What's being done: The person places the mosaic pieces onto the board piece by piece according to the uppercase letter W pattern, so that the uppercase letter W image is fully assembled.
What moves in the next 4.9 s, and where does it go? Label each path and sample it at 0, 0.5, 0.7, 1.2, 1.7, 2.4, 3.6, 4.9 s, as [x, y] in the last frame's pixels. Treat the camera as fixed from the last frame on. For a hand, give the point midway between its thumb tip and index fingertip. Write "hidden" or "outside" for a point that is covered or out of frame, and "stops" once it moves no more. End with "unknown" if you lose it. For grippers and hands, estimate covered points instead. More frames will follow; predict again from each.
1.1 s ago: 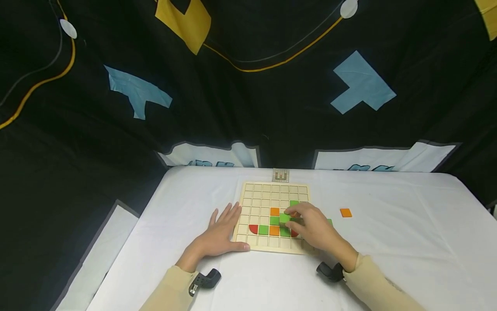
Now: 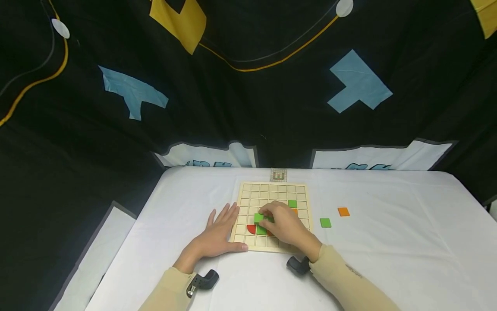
right hand: [253, 218] [248, 218] [247, 218] [247, 218] [247, 218] [260, 212] [315, 209] [336, 211]

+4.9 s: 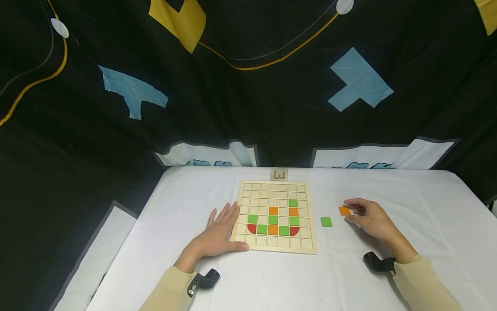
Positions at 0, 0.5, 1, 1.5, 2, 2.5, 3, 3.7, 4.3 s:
orange square tile: [344, 211] [344, 211] [344, 210] [345, 210] [340, 208] [327, 206] [311, 205] [291, 205] [278, 203]
right hand: [337, 210] [338, 210] [338, 210] [339, 210] [334, 208] [321, 206] [305, 206] [285, 206] [272, 204]

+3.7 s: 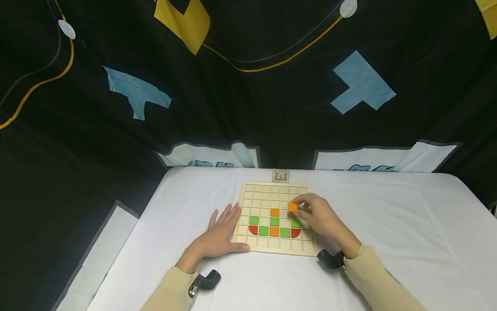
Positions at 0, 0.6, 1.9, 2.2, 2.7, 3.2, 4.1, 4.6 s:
orange square tile: [293, 206] [280, 205] [257, 208] stops
right hand: [287, 207] [274, 205] [252, 208] [251, 209] [250, 210] [250, 210] [251, 209] [262, 205]

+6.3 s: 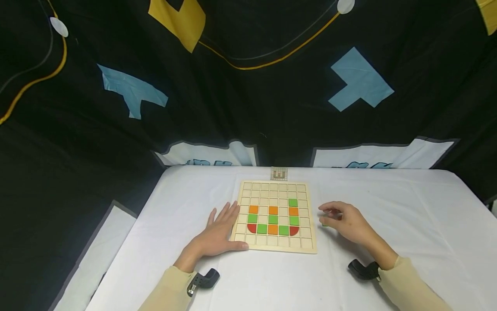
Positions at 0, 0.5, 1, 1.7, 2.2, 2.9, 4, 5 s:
green square tile: [326, 221] [326, 221] [326, 222] [326, 221] [325, 220] [315, 212] [288, 206] [268, 202]
right hand: [312, 214] [317, 218] [320, 221] [320, 221] [319, 219] [309, 213] [282, 206] [263, 202]

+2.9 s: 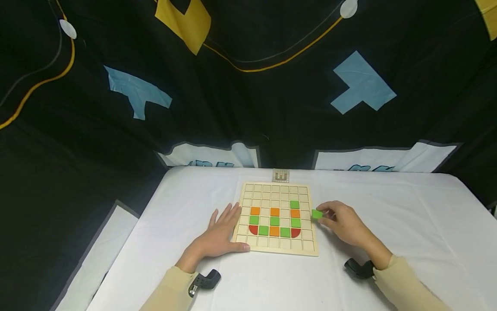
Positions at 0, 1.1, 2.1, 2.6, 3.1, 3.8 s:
green square tile: [317, 214] [290, 208] [270, 204] [264, 203] [259, 202] [258, 202]
right hand: [311, 215] [284, 208] [265, 204] [258, 202] [253, 202] [252, 200]

